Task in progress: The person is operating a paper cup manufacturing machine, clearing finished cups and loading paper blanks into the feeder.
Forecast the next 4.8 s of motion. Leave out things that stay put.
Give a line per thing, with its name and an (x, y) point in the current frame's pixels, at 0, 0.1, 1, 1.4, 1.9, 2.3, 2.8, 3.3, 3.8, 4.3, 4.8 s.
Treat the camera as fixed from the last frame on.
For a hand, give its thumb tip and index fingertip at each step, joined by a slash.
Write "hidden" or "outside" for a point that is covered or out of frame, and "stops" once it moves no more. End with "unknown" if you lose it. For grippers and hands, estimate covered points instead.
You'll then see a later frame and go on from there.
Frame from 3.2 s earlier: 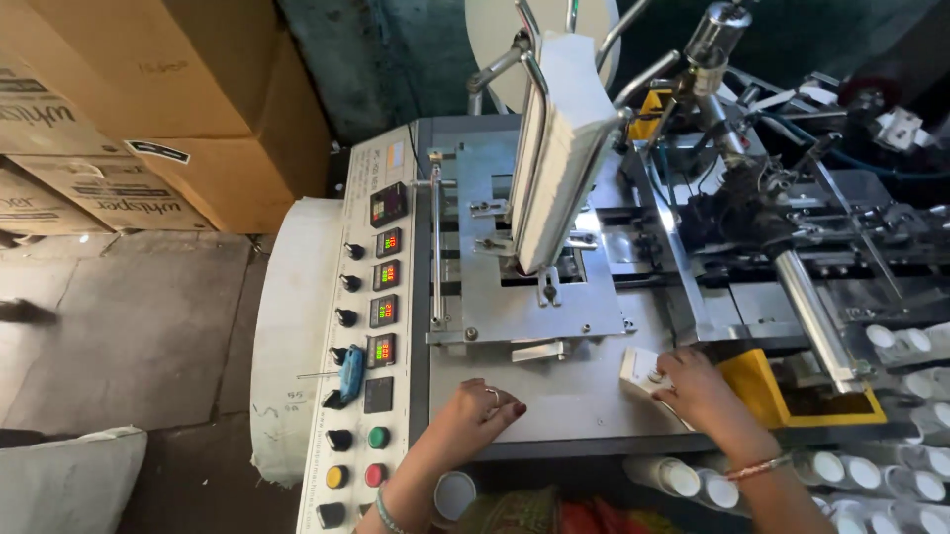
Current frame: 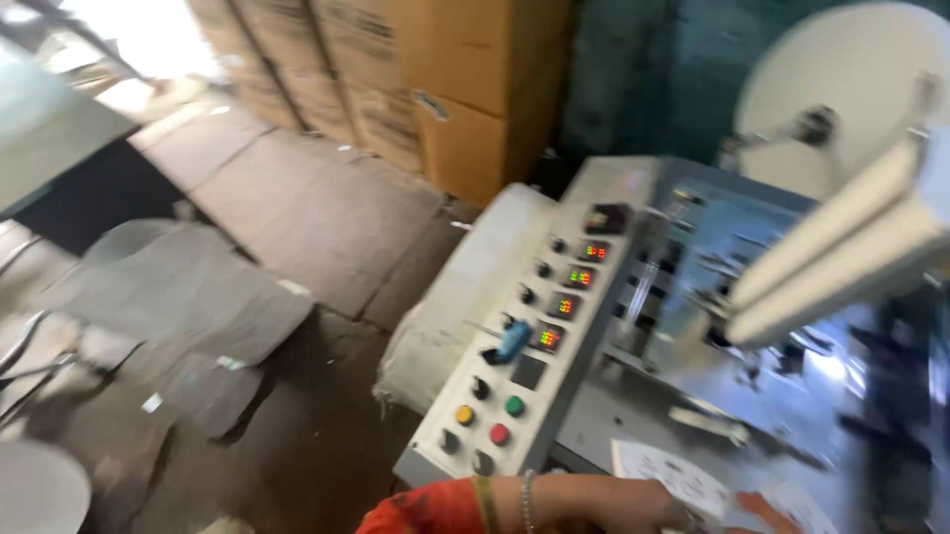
bunch of printed paper cup blanks: (794, 507) (794, 507) (794, 507) (794, 507) (794, 507) (794, 507) (794, 507) (794, 507) (794, 507) (794, 507) outside
thin bunch of paper cup blanks: hidden hidden outside (681, 475) hidden hidden hidden hidden hidden hidden hidden
thin bunch of paper cup blanks: hidden hidden hidden hidden hidden (806, 530) outside outside (699, 477) hidden hidden
left hand: outside/(690, 533) outside outside (675, 496)/(665, 456) (658, 496)/(657, 446) (684, 502)/(680, 498) outside outside (678, 491)/(674, 480) (664, 475)/(657, 442) outside

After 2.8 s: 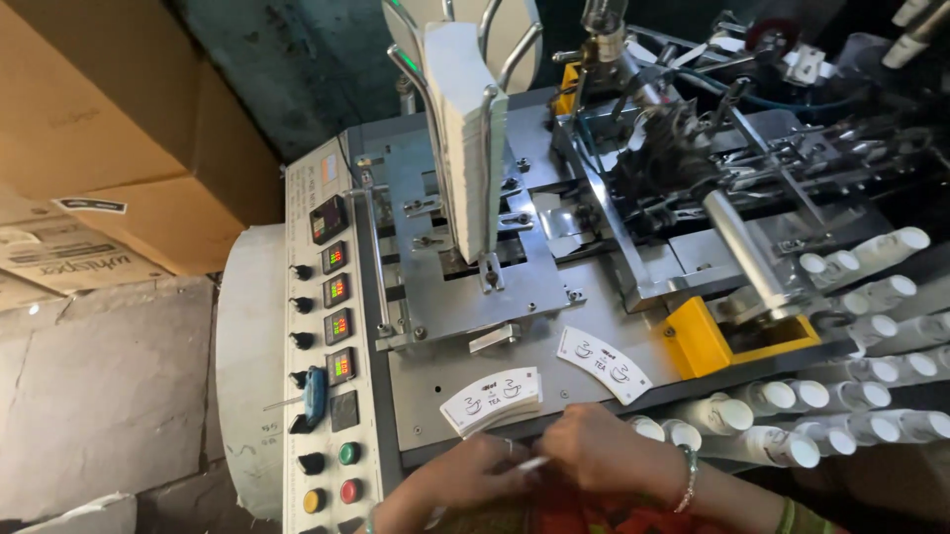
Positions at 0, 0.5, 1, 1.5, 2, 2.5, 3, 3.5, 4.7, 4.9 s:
stack of printed paper cup blanks: (491, 400) (491, 400) (491, 400) (491, 400) (491, 400) (491, 400) (491, 400) (505, 404) (514, 407) (514, 406)
bunch of printed paper cup blanks: (604, 363) (604, 363) (604, 363) (604, 363) (535, 440) (537, 456) (539, 469) hidden hidden hidden
thin bunch of paper cup blanks: (527, 466) (528, 471) (500, 387) hidden hidden hidden hidden hidden hidden hidden
left hand: (528, 477)/(527, 467) (521, 489)/(522, 463) (493, 411)/(494, 399) (487, 401)/(472, 377) (532, 455)/(536, 452) (536, 506)/(528, 491) (530, 485)/(524, 472) (504, 419)/(484, 384) (486, 419)/(489, 395) (480, 412)/(485, 390)
right hand: (554, 467)/(560, 459) (568, 475)/(532, 460) (536, 380)/(504, 359) (593, 375)/(598, 359) (548, 469)/(560, 453) (563, 499)/(545, 479) (569, 470)/(544, 460) (522, 406)/(509, 370) (528, 449)/(518, 366) (551, 425)/(527, 383)

